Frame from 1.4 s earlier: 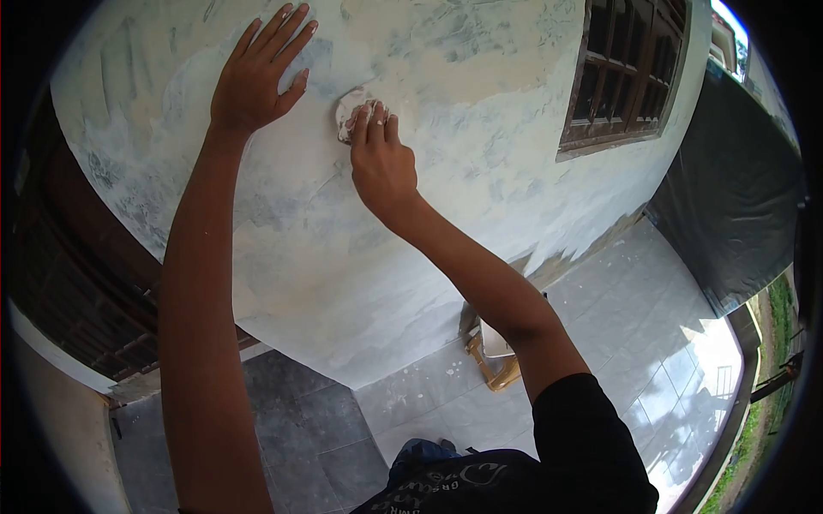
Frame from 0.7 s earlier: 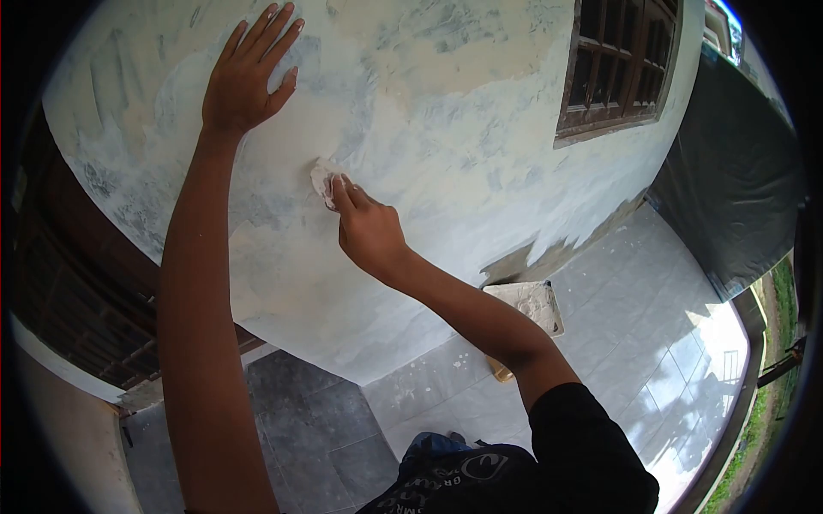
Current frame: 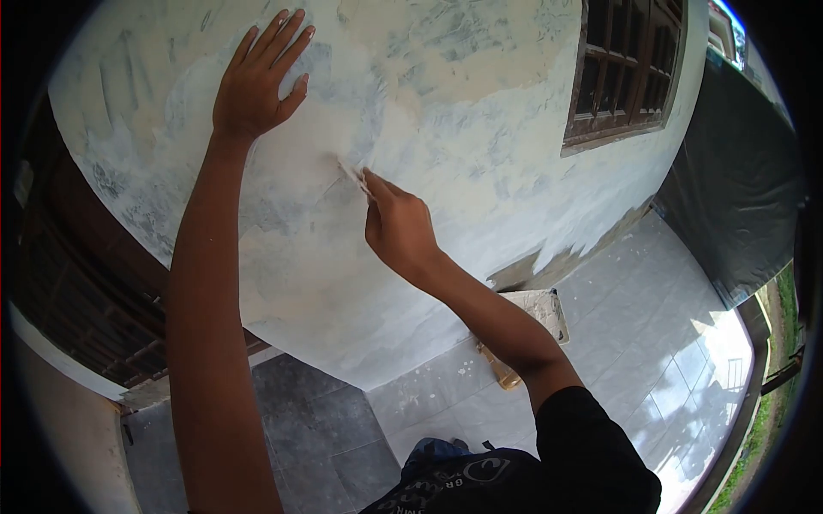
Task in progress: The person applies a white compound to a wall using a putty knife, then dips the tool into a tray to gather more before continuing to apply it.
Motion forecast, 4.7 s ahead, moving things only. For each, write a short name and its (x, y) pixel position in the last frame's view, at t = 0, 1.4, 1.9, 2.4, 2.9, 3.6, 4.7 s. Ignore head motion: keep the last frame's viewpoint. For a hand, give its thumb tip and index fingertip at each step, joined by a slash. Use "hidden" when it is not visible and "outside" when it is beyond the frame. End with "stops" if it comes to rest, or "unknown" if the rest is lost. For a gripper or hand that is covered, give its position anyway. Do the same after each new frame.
plaster-coated putty knife: (356, 179) (423, 133) (344, 197) (494, 84) (448, 128) (417, 143) (383, 140)
right hand: (379, 196)/(372, 161) (436, 162)/(434, 127) (370, 219)/(362, 184) (489, 110)/(493, 86) (451, 152)/(450, 125) (421, 174)/(420, 144) (397, 175)/(399, 139)

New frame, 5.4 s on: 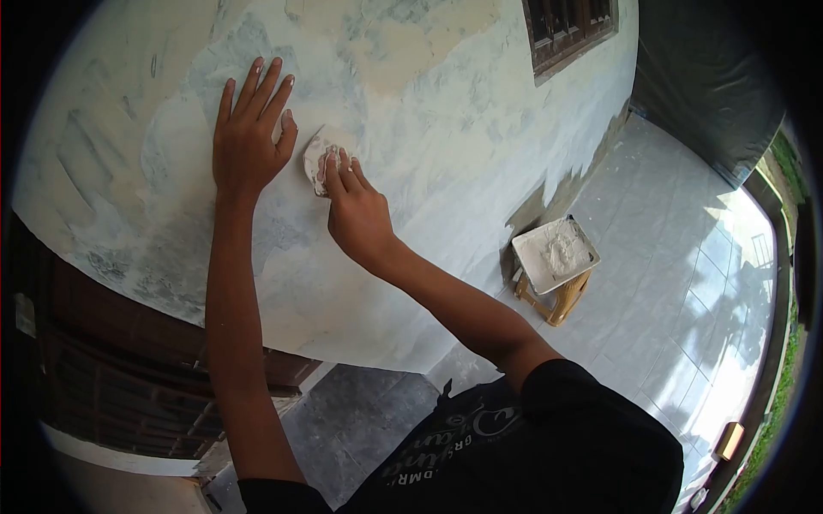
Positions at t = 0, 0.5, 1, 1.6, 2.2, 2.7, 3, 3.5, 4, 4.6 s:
plaster-coated putty knife: (327, 159) (400, 83) (440, 59) (413, 85) (410, 105) (338, 182) (444, 74) (369, 157) (297, 198) (342, 120)
left hand: (277, 111)/(290, 76) (277, 113)/(288, 81) (278, 113)/(288, 83) (278, 112)/(288, 87) (272, 115)/(282, 81) (276, 115)/(283, 83) (272, 117)/(284, 82) (277, 115)/(283, 86) (257, 109)/(267, 74) (249, 115)/(255, 84)
right hand: (347, 187)/(341, 145) (401, 119)/(407, 83) (437, 85)/(434, 63) (411, 117)/(410, 86) (415, 132)/(405, 110) (358, 199)/(348, 176) (445, 98)/(440, 76) (387, 172)/(378, 168) (323, 221)/(309, 184) (359, 150)/(353, 115)

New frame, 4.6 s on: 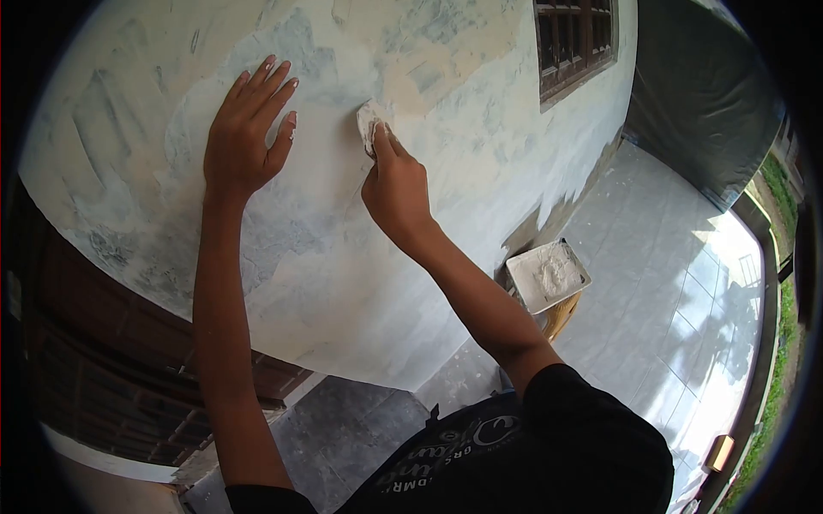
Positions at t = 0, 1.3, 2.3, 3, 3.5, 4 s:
plaster-coated putty knife: (370, 130) (354, 126) (464, 69) (467, 81) (454, 118) (383, 169)
right hand: (383, 161)/(381, 126) (383, 153)/(372, 120) (464, 91)/(460, 70) (465, 102)/(462, 82) (458, 139)/(452, 118) (405, 189)/(394, 163)

